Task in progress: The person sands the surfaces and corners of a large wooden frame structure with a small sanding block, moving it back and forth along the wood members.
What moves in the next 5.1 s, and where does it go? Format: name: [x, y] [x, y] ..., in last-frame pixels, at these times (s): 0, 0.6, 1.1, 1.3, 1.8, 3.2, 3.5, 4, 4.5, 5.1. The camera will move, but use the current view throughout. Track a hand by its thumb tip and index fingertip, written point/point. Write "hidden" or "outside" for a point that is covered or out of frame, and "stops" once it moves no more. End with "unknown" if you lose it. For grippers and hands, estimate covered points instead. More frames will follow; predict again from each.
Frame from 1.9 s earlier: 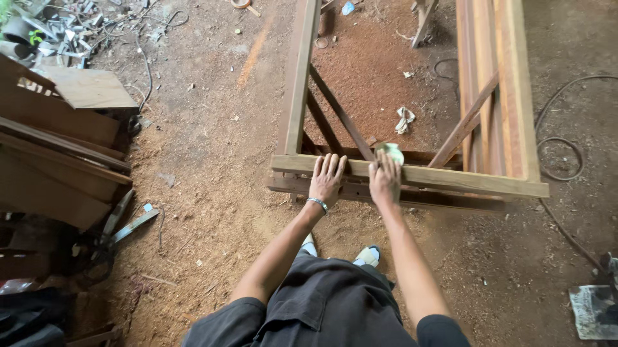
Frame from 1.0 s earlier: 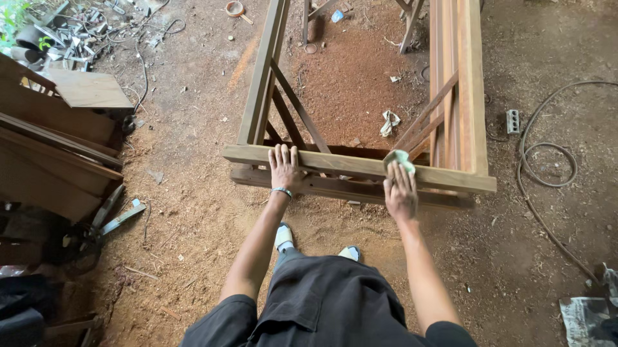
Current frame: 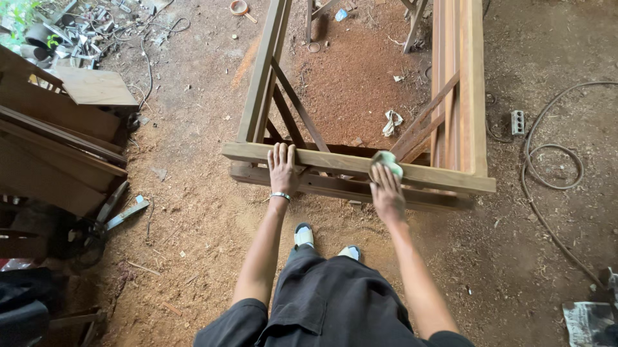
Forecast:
folded green sandpaper: [386, 164] [399, 164] [404, 166] [429, 172] [412, 173] [419, 163] [434, 163] [438, 163] [445, 166] [470, 172]
left hand: [312, 167]/[290, 143] [308, 166]/[293, 143] [303, 168]/[297, 144] [302, 168]/[297, 145] [300, 170]/[296, 146] [356, 176]/[363, 150] [376, 176]/[373, 150] [373, 174]/[369, 146] [401, 177]/[403, 150] [400, 183]/[409, 156]
right hand: [372, 183]/[374, 169] [383, 178]/[389, 164] [387, 180]/[394, 168] [415, 181]/[424, 169] [397, 185]/[404, 170] [401, 169]/[406, 158] [423, 176]/[424, 161] [426, 180]/[427, 162] [434, 184]/[434, 168] [452, 183]/[459, 168]

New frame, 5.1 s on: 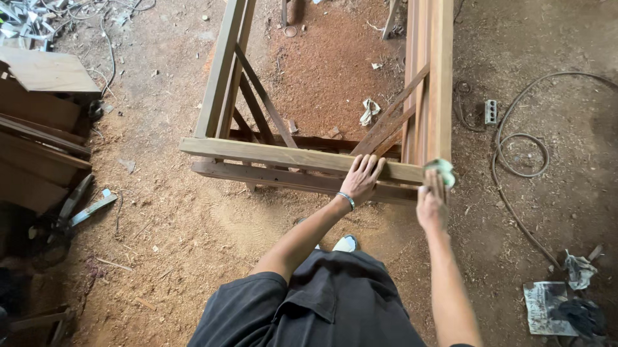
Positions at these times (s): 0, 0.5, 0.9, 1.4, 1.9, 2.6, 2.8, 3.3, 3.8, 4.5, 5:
folded green sandpaper: [440, 172] [442, 170] [437, 158] [423, 137] [427, 139] [415, 121] [410, 126] [411, 115] [415, 121] [422, 123] [425, 126]
left hand: [372, 183]/[381, 156] [376, 188]/[383, 157] [378, 182]/[380, 153] [402, 172]/[388, 147] [417, 184]/[393, 149] [399, 170]/[400, 155] [412, 178]/[401, 156] [434, 155]/[409, 148] [427, 154]/[405, 143] [433, 154]/[409, 144] [430, 170]/[407, 146]
right hand: [423, 184]/[430, 168] [426, 181]/[435, 166] [426, 173]/[429, 157] [417, 153]/[415, 136] [428, 157]/[420, 142] [414, 135]/[406, 123] [411, 142]/[402, 130] [415, 133]/[404, 120] [421, 137]/[407, 126] [429, 140]/[416, 129] [431, 144]/[419, 129]

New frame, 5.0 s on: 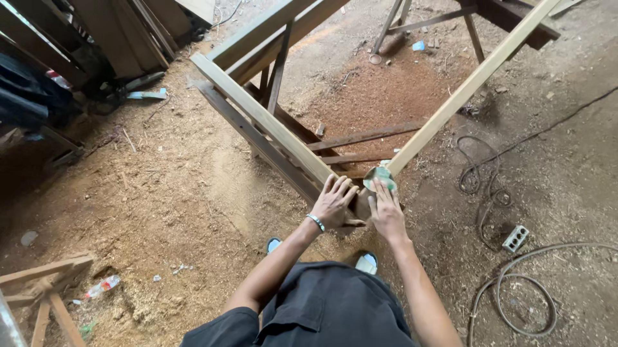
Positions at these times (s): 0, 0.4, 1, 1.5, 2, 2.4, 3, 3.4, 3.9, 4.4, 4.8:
folded green sandpaper: [380, 180] [372, 202] [379, 196] [376, 192] [375, 196] [367, 205] [379, 205] [370, 209] [375, 207] [380, 208] [367, 201]
left hand: [356, 220]/[352, 185] [334, 204]/[344, 188] [330, 200]/[344, 188] [331, 202]/[344, 189] [328, 201]/[344, 189] [332, 203]/[344, 189] [331, 203]/[344, 189] [330, 203]/[343, 190] [335, 205]/[344, 190] [331, 205]/[343, 190] [338, 205]/[343, 188]
right hand: [372, 198]/[374, 181] [363, 220]/[367, 202] [366, 212]/[373, 195] [364, 207]/[366, 191] [364, 213]/[371, 196] [356, 223]/[361, 205] [367, 222]/[372, 204] [359, 227]/[364, 209] [361, 225]/[365, 205] [364, 225]/[369, 205] [354, 221]/[356, 202]

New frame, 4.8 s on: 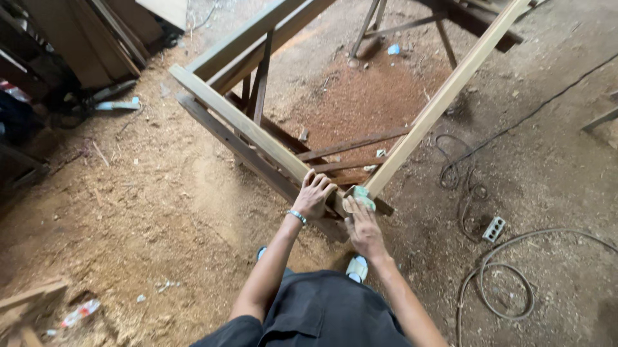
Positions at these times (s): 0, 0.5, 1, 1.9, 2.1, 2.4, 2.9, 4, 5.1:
folded green sandpaper: [359, 199] [361, 198] [368, 199] [364, 203] [359, 205] [376, 211] [375, 203] [369, 219] [377, 223]
left hand: [330, 204]/[334, 187] [325, 201]/[334, 185] [324, 199]/[335, 186] [320, 203]/[332, 190] [323, 204]/[334, 189] [333, 213]/[340, 192] [335, 219]/[337, 192] [334, 224]/[335, 195] [299, 183]/[306, 165]
right hand: [348, 219]/[348, 201] [346, 216]/[349, 197] [353, 215]/[358, 197] [349, 221]/[355, 202] [337, 219]/[346, 200] [354, 218]/[367, 201] [355, 207]/[366, 192] [349, 230]/[359, 213] [358, 217]/[378, 211]

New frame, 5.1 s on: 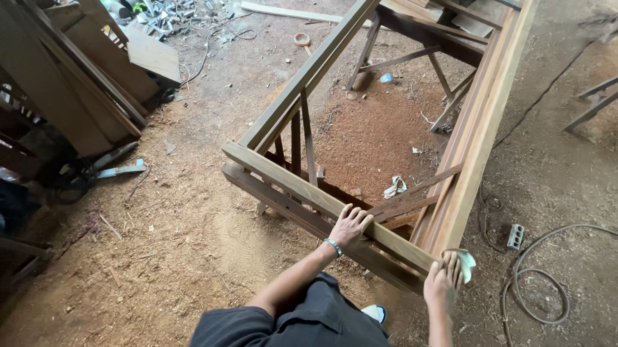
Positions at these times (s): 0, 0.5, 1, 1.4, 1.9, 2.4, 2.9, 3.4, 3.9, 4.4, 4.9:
folded green sandpaper: [460, 263] [460, 266] [457, 269] [463, 272] [456, 269] [440, 262] [426, 258] [413, 246] [405, 237] [388, 222] [366, 212]
left hand: [365, 234]/[371, 215] [375, 249]/[367, 219] [363, 242]/[364, 220] [353, 233]/[365, 221] [367, 242]/[365, 219] [368, 245]/[363, 216] [366, 245]/[360, 217] [368, 245]/[361, 217] [364, 241]/[363, 216] [356, 232]/[362, 214] [298, 205]/[295, 175]
right hand: [440, 261]/[453, 250] [438, 261]/[453, 252] [433, 268]/[445, 256] [442, 281]/[451, 264] [433, 276]/[442, 260] [417, 265]/[427, 250] [403, 257]/[415, 246] [389, 244]/[400, 233] [380, 236]/[393, 224] [367, 229]/[378, 216] [344, 214]/[357, 204]

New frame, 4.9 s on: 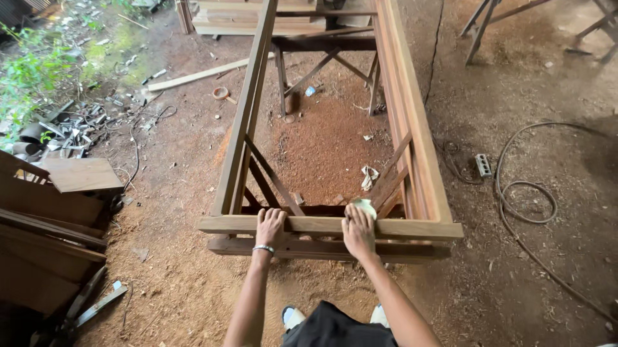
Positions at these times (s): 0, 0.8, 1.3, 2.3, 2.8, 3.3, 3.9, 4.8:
folded green sandpaper: [362, 209] [368, 216] [355, 215] [329, 216] [327, 228] [307, 222] [309, 221] [271, 208]
left hand: [302, 236]/[285, 211] [280, 225]/[284, 218] [302, 239]/[287, 217] [302, 238]/[294, 221] [256, 239]/[263, 218] [276, 242]/[258, 221] [264, 237]/[251, 223] [251, 229]/[250, 216]
right hand: [345, 221]/[351, 207] [346, 225]/[352, 222] [337, 226]/[342, 212] [312, 231]/[318, 213] [309, 243]/[315, 225] [295, 236]/[300, 220] [297, 234]/[301, 223] [257, 222]/[265, 208]

